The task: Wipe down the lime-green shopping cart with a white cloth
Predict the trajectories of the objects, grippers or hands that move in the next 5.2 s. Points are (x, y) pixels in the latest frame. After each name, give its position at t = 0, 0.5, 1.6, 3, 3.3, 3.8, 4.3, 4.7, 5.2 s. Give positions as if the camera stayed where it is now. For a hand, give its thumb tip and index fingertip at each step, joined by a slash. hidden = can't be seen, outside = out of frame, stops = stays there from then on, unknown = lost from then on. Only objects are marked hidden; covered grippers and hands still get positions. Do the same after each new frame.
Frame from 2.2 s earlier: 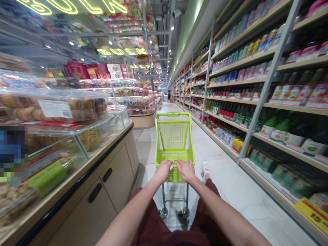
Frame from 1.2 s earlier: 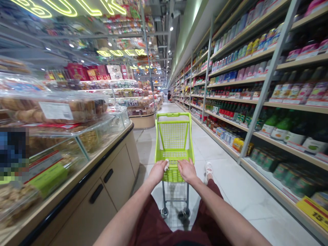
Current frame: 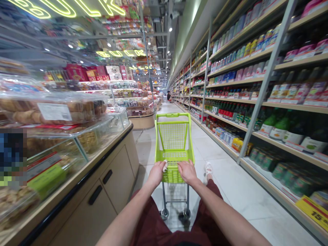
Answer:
white cloth: (165, 165) (165, 166) (170, 165) (176, 154) (170, 163) (180, 158) (185, 158) (176, 157) (182, 158)
left hand: (163, 169)/(166, 163) (162, 170)/(166, 163) (169, 167)/(172, 163) (167, 166)/(165, 156) (165, 172)/(164, 163) (166, 172)/(165, 160) (169, 172)/(168, 159) (177, 164)/(175, 158) (169, 165)/(170, 160)
right hand: (179, 165)/(177, 165) (179, 166)/(177, 166) (181, 163)/(180, 161) (178, 161)/(174, 153) (173, 170)/(166, 165) (182, 168)/(176, 163) (189, 166)/(183, 159) (179, 167)/(178, 156) (186, 166)/(182, 158)

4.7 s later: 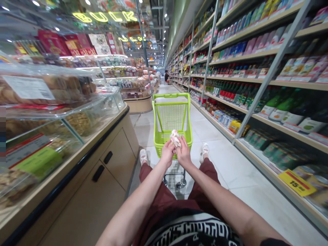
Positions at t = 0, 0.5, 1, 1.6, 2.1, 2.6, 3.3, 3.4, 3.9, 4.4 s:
white cloth: (175, 138) (181, 138) (170, 142) (168, 141) (172, 141) (182, 139) (178, 139) (171, 140) (171, 141) (175, 139)
left hand: (176, 144)/(175, 139) (168, 145)/(169, 141) (161, 154)/(164, 143) (161, 155)/(163, 142) (162, 155)/(163, 143) (163, 156)/(163, 142) (163, 153)/(163, 141) (164, 153)/(163, 141) (171, 144)/(175, 141) (160, 153)/(164, 142)
right hand: (178, 147)/(177, 137) (186, 146)/(181, 139) (174, 151)/(167, 146) (174, 151)/(167, 145) (174, 150)/(169, 144) (186, 148)/(179, 141) (182, 148)/(177, 140) (176, 150)/(169, 144) (172, 151)/(170, 140) (179, 145)/(174, 140)

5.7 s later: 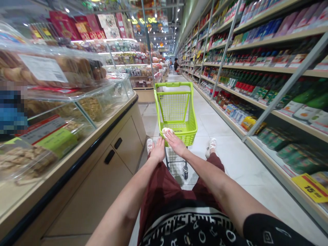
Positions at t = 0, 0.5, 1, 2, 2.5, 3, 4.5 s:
lime-green shopping cart: (176, 120) (177, 121) (180, 119) stops
white cloth: (167, 131) (173, 144) (182, 144) (190, 144) (191, 144) (190, 142) (191, 137)
left hand: (162, 151)/(163, 139) (164, 158)/(165, 147) (174, 154)/(176, 142) (193, 145)/(192, 143) (195, 145)/(192, 147) (192, 145)/(191, 145) (182, 154)/(184, 143)
right hand: (168, 142)/(163, 138) (175, 153)/(170, 148) (182, 152)/(178, 148) (194, 151)/(189, 143) (195, 148)/(190, 141) (191, 158)/(188, 144) (193, 144)/(187, 139)

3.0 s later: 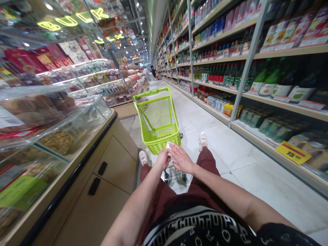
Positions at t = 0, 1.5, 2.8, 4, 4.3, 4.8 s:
white cloth: (169, 147) (172, 140) (162, 138) (160, 140) (164, 147) (159, 142)
left hand: (172, 148)/(171, 149) (166, 160)/(168, 148) (163, 154)/(161, 147) (155, 160)/(155, 150) (156, 153)/(156, 142) (151, 153)/(152, 142)
right hand: (174, 161)/(168, 149) (175, 147)/(168, 144) (165, 146)/(159, 142) (162, 148)/(156, 146) (169, 150)/(163, 148) (164, 146)/(157, 143)

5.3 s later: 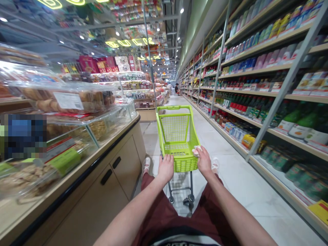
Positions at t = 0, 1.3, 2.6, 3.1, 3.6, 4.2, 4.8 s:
lime-green shopping cart: (178, 141) (181, 143) (186, 147) (186, 147) (181, 150) (176, 149) (176, 147)
white cloth: (196, 151) (199, 153) (208, 161) (211, 156) (213, 152) (207, 149) (211, 147)
left hand: (171, 164)/(173, 156) (184, 163)/(185, 153) (188, 163)/(191, 152) (188, 162)/(188, 150) (175, 156)/(175, 143) (167, 154)/(169, 141) (168, 155)/(168, 141)
right hand: (200, 157)/(195, 149) (204, 159)/(199, 151) (210, 166)/(204, 159) unknown

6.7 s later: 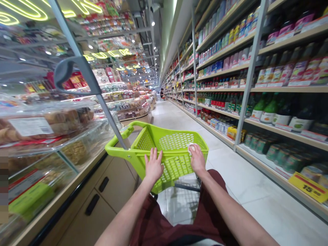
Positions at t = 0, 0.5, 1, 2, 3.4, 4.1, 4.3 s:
white cloth: (191, 147) (196, 147) (191, 146) (162, 150) (152, 149) (172, 147) (192, 145)
left hand: (162, 165)/(161, 151) (164, 166)/(165, 152) (158, 164)/(157, 151) (152, 163)/(151, 150) (142, 161)/(142, 150) (145, 164)/(143, 150) (146, 163)/(143, 150)
right hand: (194, 156)/(188, 148) (198, 155)/(192, 146) (194, 155)/(187, 146) (168, 158)/(159, 150) (156, 155)/(149, 149) (178, 156)/(169, 149) (194, 152)/(188, 144)

